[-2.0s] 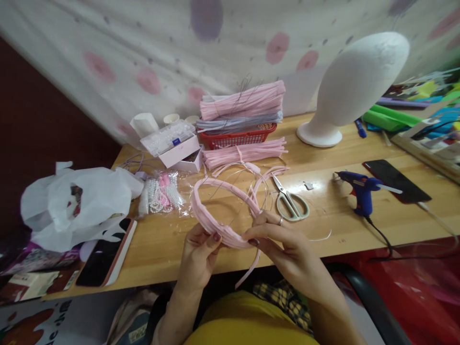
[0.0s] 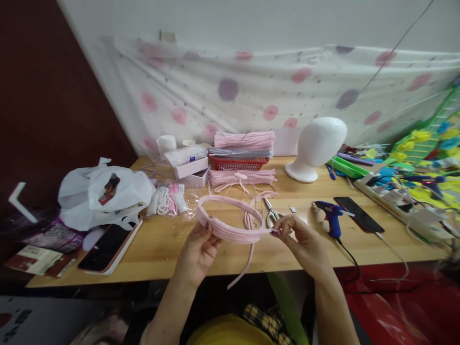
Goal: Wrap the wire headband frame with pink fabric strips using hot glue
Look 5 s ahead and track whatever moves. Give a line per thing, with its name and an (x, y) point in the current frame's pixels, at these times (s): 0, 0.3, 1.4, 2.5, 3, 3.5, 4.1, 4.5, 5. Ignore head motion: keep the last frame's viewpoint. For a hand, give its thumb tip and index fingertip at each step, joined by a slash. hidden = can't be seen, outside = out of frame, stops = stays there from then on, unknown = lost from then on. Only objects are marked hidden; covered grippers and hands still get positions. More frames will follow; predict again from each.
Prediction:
pink-wrapped wire headband frame: (230, 219) (220, 206) (232, 219) (232, 200) (230, 200) (234, 202) (227, 195) (225, 194) (230, 190)
left hand: (215, 222)/(207, 218) (217, 230)/(211, 224) (231, 226)/(227, 220) (227, 205)/(223, 207) (229, 202)/(226, 201) (230, 204)/(230, 201) (229, 198)/(229, 200) (233, 196)/(232, 198) (236, 190)/(237, 193)
right hand: (276, 228)/(284, 238) (272, 228)/(277, 226) (264, 229)/(262, 222) (259, 206)/(256, 203) unknown

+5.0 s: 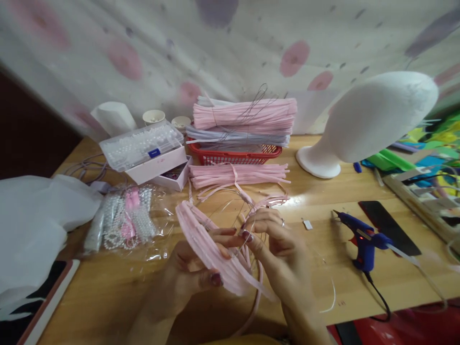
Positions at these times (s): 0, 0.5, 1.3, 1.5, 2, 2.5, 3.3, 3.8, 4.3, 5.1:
pink-wrapped wire headband frame: (214, 249) (217, 245) (214, 249) (212, 253) (195, 249) (188, 254) (202, 249) (185, 256) (186, 253) (200, 243)
left hand: (225, 275)/(228, 258) (228, 265)/(231, 254) (225, 269)/(219, 254) (224, 271)/(216, 255) (209, 262)/(201, 245) (205, 264)/(198, 248) (229, 266)/(223, 259) (200, 258)/(195, 245) (205, 262)/(198, 249) (196, 258)/(190, 241)
right hand: (244, 231)/(243, 239) (252, 230)/(252, 241) (287, 226)/(281, 237) (291, 227)/(284, 241) unknown

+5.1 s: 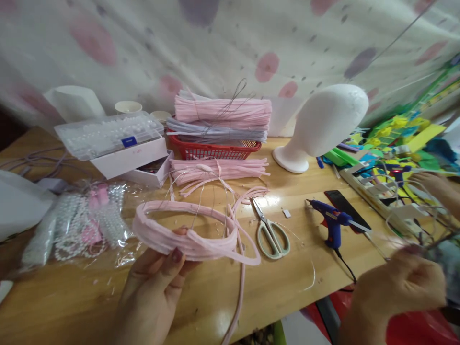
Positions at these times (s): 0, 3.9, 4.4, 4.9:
pink-wrapped wire headband frame: (186, 231) (190, 225) (195, 228) (195, 230)
blue hot glue gun: (333, 220) (318, 216) (313, 219) (313, 219)
left hand: (183, 245)/(174, 231) (187, 239)/(175, 233) (193, 243)/(179, 237) (189, 243)/(175, 232)
right hand: (343, 221)/(335, 230) (304, 209)/(300, 222) unknown

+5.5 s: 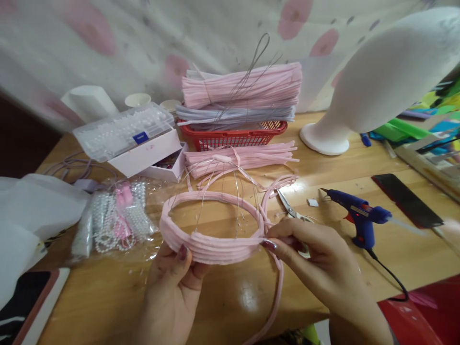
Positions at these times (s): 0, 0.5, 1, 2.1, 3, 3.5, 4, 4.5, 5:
pink-wrapped wire headband frame: (213, 229) (213, 227) (218, 230) (222, 226) (221, 221) (220, 224) stops
blue hot glue gun: (362, 216) (362, 216) (362, 216) (362, 216) (362, 216) (359, 209) (323, 286) (304, 286) (293, 282)
left hand: (191, 244)/(181, 219) (185, 247)/(166, 231) (174, 235)/(177, 228) (216, 239)/(218, 241) (224, 242)/(209, 239) (217, 244)/(213, 237) (231, 253)/(232, 252) (240, 249)/(228, 248) (233, 249)/(229, 248)
right hand: (264, 242)/(266, 252) (267, 224)/(267, 228) (261, 237)/(263, 252) (251, 259)/(249, 263) (385, 227)/(440, 230) (344, 203)/(347, 217) outside/(314, 286) (315, 324)/(310, 298) (319, 306)/(299, 292)

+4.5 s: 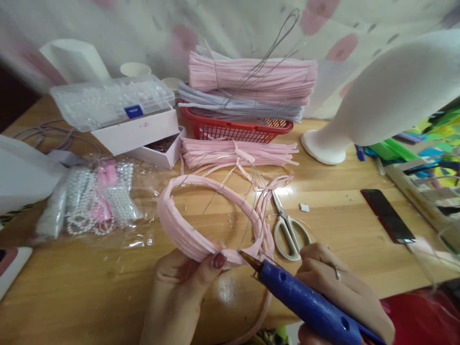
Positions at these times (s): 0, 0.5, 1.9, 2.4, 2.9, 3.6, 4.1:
blue hot glue gun: (313, 305) (303, 300) (326, 283) (355, 226) (356, 231) stops
left hand: (232, 249)/(218, 246) (224, 248)/(219, 245) (218, 244)/(217, 238) (210, 239)/(206, 236) (209, 237)/(208, 225) (210, 231)/(203, 226) (200, 237)/(197, 227)
right hand: (304, 337)/(297, 305) (309, 317)/(286, 297) (309, 307)/(299, 276) (341, 215)/(336, 228) unknown

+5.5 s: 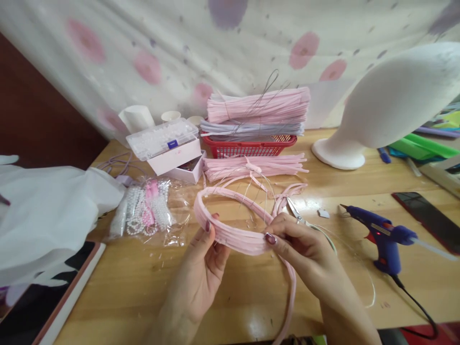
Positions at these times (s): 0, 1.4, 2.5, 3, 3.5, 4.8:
pink-wrapped wire headband frame: (236, 221) (231, 224) (226, 224) (226, 229) (228, 227) (233, 236)
left hand: (214, 230)/(212, 216) (219, 234)/(213, 221) (235, 232)/(234, 226) (231, 240)/(228, 236) (225, 239)/(221, 227) (232, 241)/(233, 226)
right hand: (266, 236)/(262, 244) (270, 240)/(269, 247) (272, 234)/(270, 241) (273, 232)/(267, 231) (272, 250)/(274, 240) (283, 251)/(262, 258)

